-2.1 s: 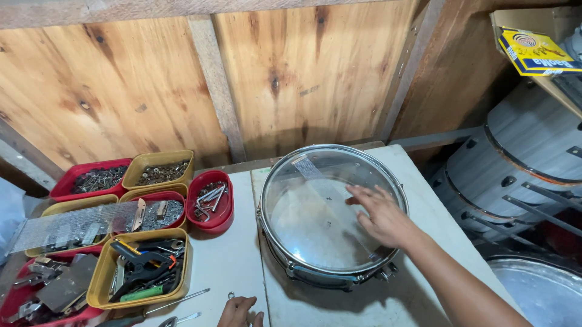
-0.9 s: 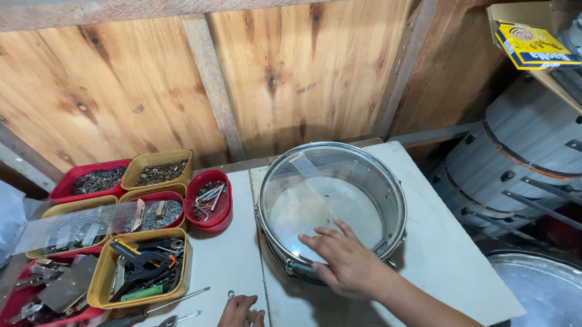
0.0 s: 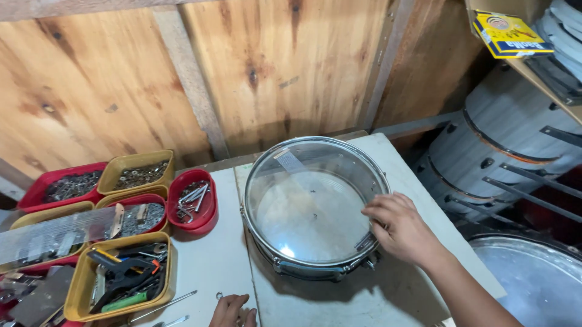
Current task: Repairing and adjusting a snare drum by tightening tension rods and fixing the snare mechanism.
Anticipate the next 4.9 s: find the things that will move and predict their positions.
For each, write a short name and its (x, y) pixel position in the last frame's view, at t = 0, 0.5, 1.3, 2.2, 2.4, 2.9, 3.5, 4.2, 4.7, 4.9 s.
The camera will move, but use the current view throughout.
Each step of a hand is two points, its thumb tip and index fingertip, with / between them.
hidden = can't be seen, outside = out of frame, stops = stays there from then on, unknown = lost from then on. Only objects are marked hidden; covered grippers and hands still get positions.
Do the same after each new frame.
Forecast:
snare drum with clear head: (316, 204) (316, 204) (316, 204) (316, 204) (316, 204) (316, 204) (317, 206) (322, 208) (345, 222) (348, 222)
left hand: (254, 310)/(249, 297) (275, 285)/(271, 274) (297, 285)/(294, 265) (297, 277)/(292, 264) (298, 279)/(293, 264) (298, 279)/(292, 264) (297, 281)/(292, 266) (291, 267)/(279, 255) outside/(387, 307) outside/(391, 304)
right hand: (375, 223)/(364, 213) (392, 264)/(388, 254) (383, 277)/(374, 257) (361, 258)/(361, 231) (362, 258)/(358, 240) (361, 258)/(358, 241) (362, 258)/(358, 241) (341, 281)/(340, 283) (411, 234)/(417, 246) (418, 222)/(427, 237)

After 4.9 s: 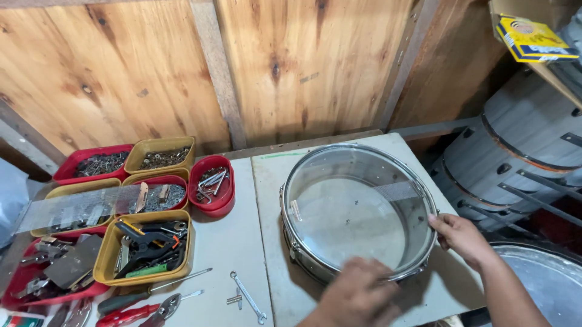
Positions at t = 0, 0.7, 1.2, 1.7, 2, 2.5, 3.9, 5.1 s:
left hand: (406, 307)/(400, 285) (273, 231)/(277, 213) (284, 229)/(291, 209) (288, 229)/(295, 215) (289, 229)/(295, 215) (277, 206)/(278, 191) (237, 306)/(238, 299) (236, 299)/(236, 287)
right hand: (428, 217)/(437, 232) (416, 191)/(428, 211) (416, 191)/(429, 212) (416, 191)/(428, 213) (416, 191)/(428, 211) (418, 192)/(428, 211) (431, 196)/(435, 189) (379, 262)/(427, 239)

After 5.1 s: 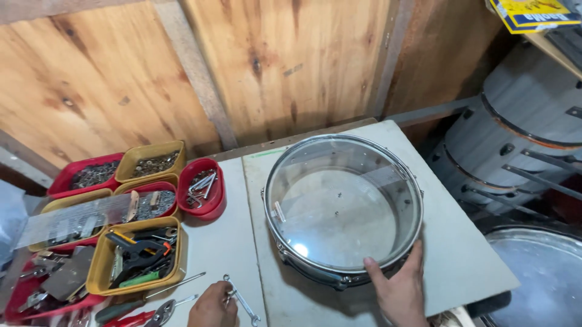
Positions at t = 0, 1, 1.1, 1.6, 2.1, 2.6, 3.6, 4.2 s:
snare drum with clear head: (343, 207) (341, 192) stops
small silver combination wrench: (243, 302) (243, 302) (243, 302) (243, 302) (243, 302) (210, 283) hidden hidden
T-shaped metal drum key: (230, 293) (305, 236) (305, 237) (301, 240) stops
left hand: (232, 302)/(231, 289) (299, 246)/(299, 250) (294, 254)/(299, 252) (208, 275)/(206, 269) (246, 292)/(229, 289) (230, 279)/(228, 270) (205, 219)/(212, 215) (192, 190)/(196, 193)
right hand: (369, 259)/(419, 232) (392, 225)/(422, 201) (393, 225)/(422, 202) (393, 224)/(423, 199) (395, 224)/(424, 200) (396, 223)/(425, 200) stops

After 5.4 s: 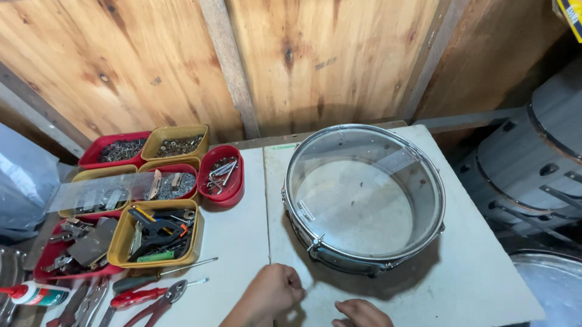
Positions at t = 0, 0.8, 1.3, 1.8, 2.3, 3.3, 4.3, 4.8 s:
small silver combination wrench: hidden hidden hidden (331, 259) (331, 254) (326, 247) (306, 273) (286, 249)
left hand: (303, 296)/(300, 296) (298, 320)/(304, 313) (322, 279)/(323, 292) (332, 266)/(340, 269) (334, 264)/(341, 271) (339, 283)/(338, 249) (305, 297)/(300, 287) (268, 253)/(257, 255)
right hand: (334, 317)/(337, 310) (347, 276)/(350, 261) (350, 236)/(348, 231) (352, 236)/(350, 229) (344, 257)/(337, 251) (340, 255)/(339, 256) (362, 271)/(360, 261) (371, 277)/(364, 273)

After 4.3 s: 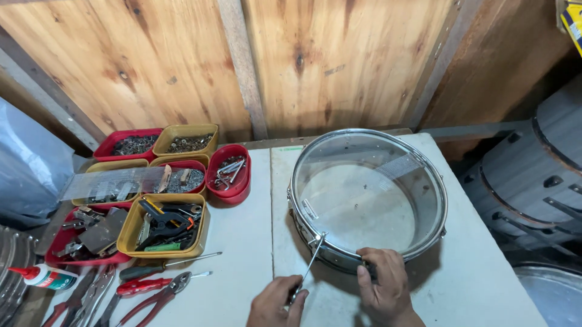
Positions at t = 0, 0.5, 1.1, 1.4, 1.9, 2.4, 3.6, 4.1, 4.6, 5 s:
small silver combination wrench: (308, 267) (289, 245) (310, 222) (311, 231) (312, 249) (314, 270) hidden (321, 234) (318, 247) (316, 268)
left hand: (305, 291)/(301, 281) (271, 247)/(260, 249) (314, 191)/(308, 185) (361, 207)/(357, 197) (391, 265)/(383, 266) (318, 298)/(314, 281) (321, 197)/(325, 198) (386, 251)/(369, 252) (360, 291)/(348, 293) (326, 298)/(320, 297)
right hand: (363, 267)/(361, 258) (371, 273)/(365, 271) (373, 270)/(364, 273) (369, 277)/(362, 273) (374, 285)/(361, 265) (368, 285)/(364, 280) (369, 280)/(363, 282) (373, 280)/(367, 266) (372, 279)/(367, 278) (375, 278)/(370, 282)

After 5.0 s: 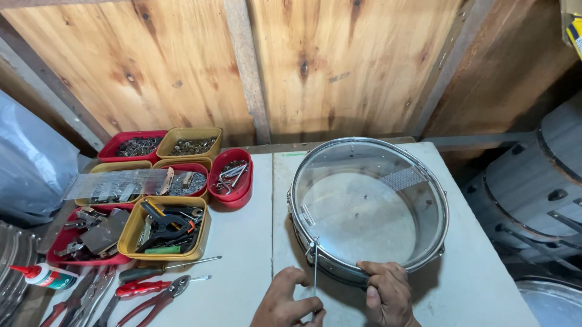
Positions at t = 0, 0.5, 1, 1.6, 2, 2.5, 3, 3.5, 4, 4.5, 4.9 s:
snare drum with clear head: (368, 208) (372, 207) (372, 206) (372, 209) (371, 210) (368, 211) (363, 211) (365, 209) (376, 194) stops
small silver combination wrench: (316, 274) (290, 256) (295, 226) (303, 234) (319, 229) (299, 233) (279, 236) (258, 240) (293, 243) (285, 268) (279, 264)
T-shaped metal drum key: (315, 244) (316, 246) (315, 246) (315, 249) (314, 248) (313, 252) (312, 255) (310, 249) (308, 243) (296, 268) (288, 261)
left hand: (324, 306)/(318, 304) (270, 270)/(254, 262) (281, 204)/(282, 213) (287, 183)/(291, 190) (362, 209)/(354, 207) (391, 257)/(382, 252) (383, 228)/(372, 228) (315, 260)/(317, 258) (309, 249)/(311, 240) (296, 276)/(298, 268) (288, 267)/(290, 260)
right hand: (374, 287)/(369, 290) (376, 284)/(369, 290) (377, 283)/(371, 292) (379, 285)/(374, 292) (377, 287)/(371, 291) (377, 288)/(371, 289) (380, 288)/(376, 294) (391, 277)/(383, 284) (406, 250)/(405, 238) (373, 259)/(376, 251) (375, 260)/(381, 243)

